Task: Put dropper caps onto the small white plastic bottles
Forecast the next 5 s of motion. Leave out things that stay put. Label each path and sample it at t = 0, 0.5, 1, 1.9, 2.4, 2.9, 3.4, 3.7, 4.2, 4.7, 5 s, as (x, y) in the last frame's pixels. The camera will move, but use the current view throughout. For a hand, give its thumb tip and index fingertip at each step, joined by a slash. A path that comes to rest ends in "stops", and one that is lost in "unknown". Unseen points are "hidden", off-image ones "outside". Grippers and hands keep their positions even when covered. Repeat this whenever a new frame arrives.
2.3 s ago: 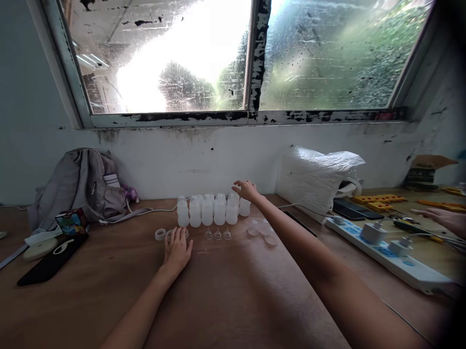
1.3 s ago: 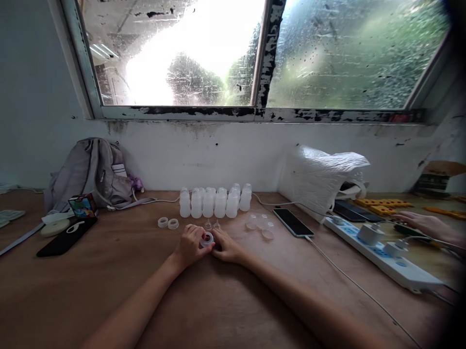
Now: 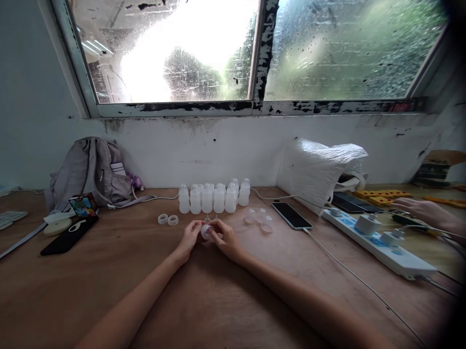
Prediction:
left hand: (203, 222)/(205, 225) (205, 231)/(206, 224) (207, 232)/(208, 227) (209, 228)/(207, 232) stops

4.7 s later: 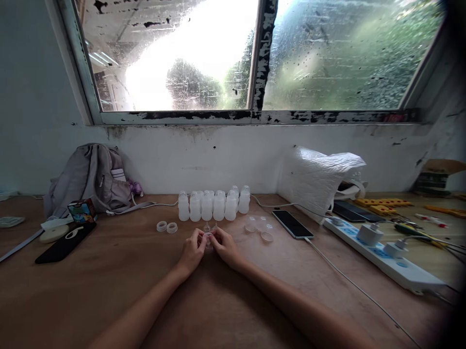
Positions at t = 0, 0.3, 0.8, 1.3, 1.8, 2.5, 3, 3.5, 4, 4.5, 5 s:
white plastic baby bottle: hidden hidden hidden hidden hidden hidden hidden hidden (220, 197) (218, 197) (219, 183)
white screw collar ring: (208, 238) (208, 239) (208, 237) (207, 238) (207, 238) (206, 236) (204, 239) (203, 241) (199, 237) stops
clear silicone nipple: (208, 238) (208, 239) (208, 237) (207, 237) (208, 237) (206, 235) (205, 238) (206, 241) (199, 235) (196, 231) (196, 231)
left hand: (206, 236)/(207, 238) (207, 237)/(206, 240) (207, 239)/(207, 236) (206, 241)/(207, 238) (206, 239)/(206, 238) (203, 235)/(205, 233) (206, 235)/(208, 233) (205, 241)/(207, 235) (200, 238)/(199, 231) (197, 232)/(196, 228) (198, 233)/(199, 227)
right hand: (210, 236)/(209, 239) (210, 237)/(210, 240) (212, 239)/(209, 237) (213, 241)/(210, 238) (211, 238)/(209, 238) (210, 237)/(208, 227) (210, 237)/(209, 237) (211, 235)/(212, 240) (226, 176)/(224, 177) (224, 195)/(221, 192) (226, 177)/(225, 177)

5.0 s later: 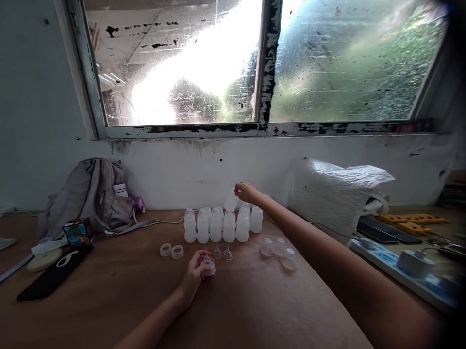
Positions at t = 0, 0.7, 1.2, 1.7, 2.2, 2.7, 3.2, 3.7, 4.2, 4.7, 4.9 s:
white plastic baby bottle: (231, 201) (236, 289) (228, 291) (225, 301) (231, 310) (241, 314) (226, 288) (226, 287) (226, 288) (240, 324) (237, 318)
white screw collar ring: (208, 268) (207, 271) (204, 269) (219, 279) (225, 282) (238, 289) (236, 273) (237, 275) (237, 275) (246, 279) (245, 278)
clear silicone nipple: (208, 261) (208, 266) (204, 265) (220, 272) (225, 275) (238, 282) (242, 269) (246, 272) (246, 272) (251, 266) (251, 265)
left hand: (210, 264)/(210, 255) (209, 267)/(207, 258) (206, 270)/(204, 256) (224, 285)/(220, 265) (232, 293)/(224, 269) (248, 325)/(243, 292) (229, 298)/(225, 279) (225, 296)/(223, 276) (226, 296)/(223, 274) (235, 313)/(246, 322) (232, 309)/(244, 321)
right hand: (237, 193)/(236, 193) (235, 272)/(236, 260) (223, 308)/(220, 282) (219, 319)/(211, 285) (232, 326)/(221, 273) (240, 299)/(235, 279) (246, 268)/(245, 255) (250, 266)/(259, 278) (251, 269)/(251, 273) (250, 291)/(231, 269) (250, 278)/(231, 274)

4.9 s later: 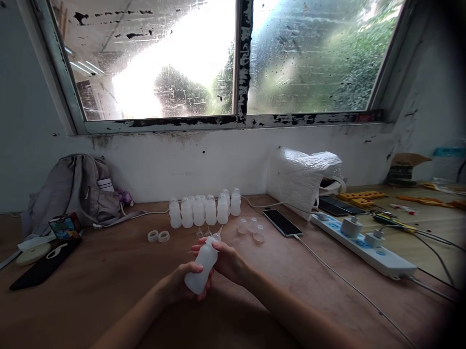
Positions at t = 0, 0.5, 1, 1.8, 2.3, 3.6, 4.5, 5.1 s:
white plastic baby bottle: (201, 269) (204, 276) (207, 274) (200, 250) (196, 246) (197, 248) (194, 257) (196, 258)
clear silicone nipple: (218, 235) (220, 240) (221, 238) (213, 238) (211, 238) (215, 236) (217, 244) (218, 243)
clear plastic dome cap: (258, 238) (258, 238) (258, 238) (258, 238) (258, 238) (220, 232) (218, 243) (218, 244)
left hand: (202, 267)/(211, 275) (209, 280)/(213, 277) (215, 282)/(217, 271) (203, 257)/(198, 245) (200, 254)/(191, 240) (199, 254)/(198, 243) (196, 263)/(196, 253) (199, 264)/(197, 255)
right hand: (214, 242)/(201, 243) (209, 249)/(202, 244) (211, 251)/(208, 249) (211, 239)/(212, 237) (212, 237)/(209, 236) (229, 225)/(225, 222) (221, 239)/(223, 242) (220, 240)/(221, 241)

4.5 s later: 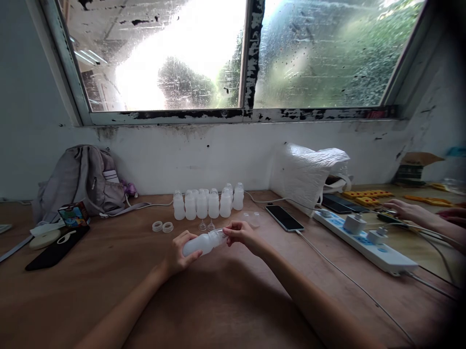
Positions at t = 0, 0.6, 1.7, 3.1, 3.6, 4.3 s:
white plastic baby bottle: (197, 246) (200, 247) (214, 190) (217, 195) stops
white screw collar ring: (214, 238) (216, 237) (217, 178) (217, 188) stops
clear plastic dome cap: (221, 234) (222, 235) (218, 173) (217, 185) stops
white screw collar ring: (167, 227) (167, 227) (167, 224) (187, 241) (196, 237) (199, 242)
clear silicone nipple: (211, 226) (211, 226) (211, 226) (210, 227) (208, 232) (205, 239)
left hand: (200, 252)/(200, 242) (203, 252)/(201, 244) (178, 230)/(179, 219) (191, 242)/(191, 234) (198, 240)/(197, 231) (203, 249)/(203, 238)
right hand: (225, 230)/(226, 233) (224, 231)/(225, 232) (215, 175)/(215, 171) (210, 229)/(211, 222) (203, 250)/(200, 242) (212, 245)/(202, 234)

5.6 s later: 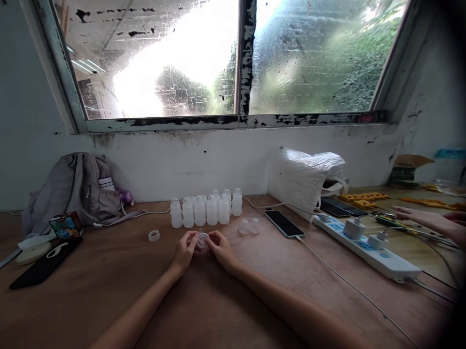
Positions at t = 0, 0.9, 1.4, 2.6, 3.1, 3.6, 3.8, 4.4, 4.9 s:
white screw collar ring: (202, 239) (222, 226) (222, 228) (220, 227) (220, 225) (221, 228) (221, 227) (217, 226) (220, 236)
clear silicone nipple: (203, 238) (223, 226) (223, 228) (221, 226) (222, 224) (222, 227) (221, 226) (219, 226) (222, 236)
left hand: (195, 234)/(197, 234) (218, 224)/(219, 223) (219, 224)/(220, 226) (217, 229)/(219, 222) (218, 227)/(218, 223) (221, 227)/(220, 225) (221, 228)/(221, 225) (215, 220)/(219, 223) (219, 227)/(220, 240)
right hand: (204, 239)/(204, 239) (223, 224)/(224, 225) (223, 223)/(223, 227) (223, 227)/(223, 224) (223, 227)/(222, 225) (222, 227)/(223, 227) (222, 228)/(224, 227) (221, 227)/(220, 231) (224, 237)/(227, 247)

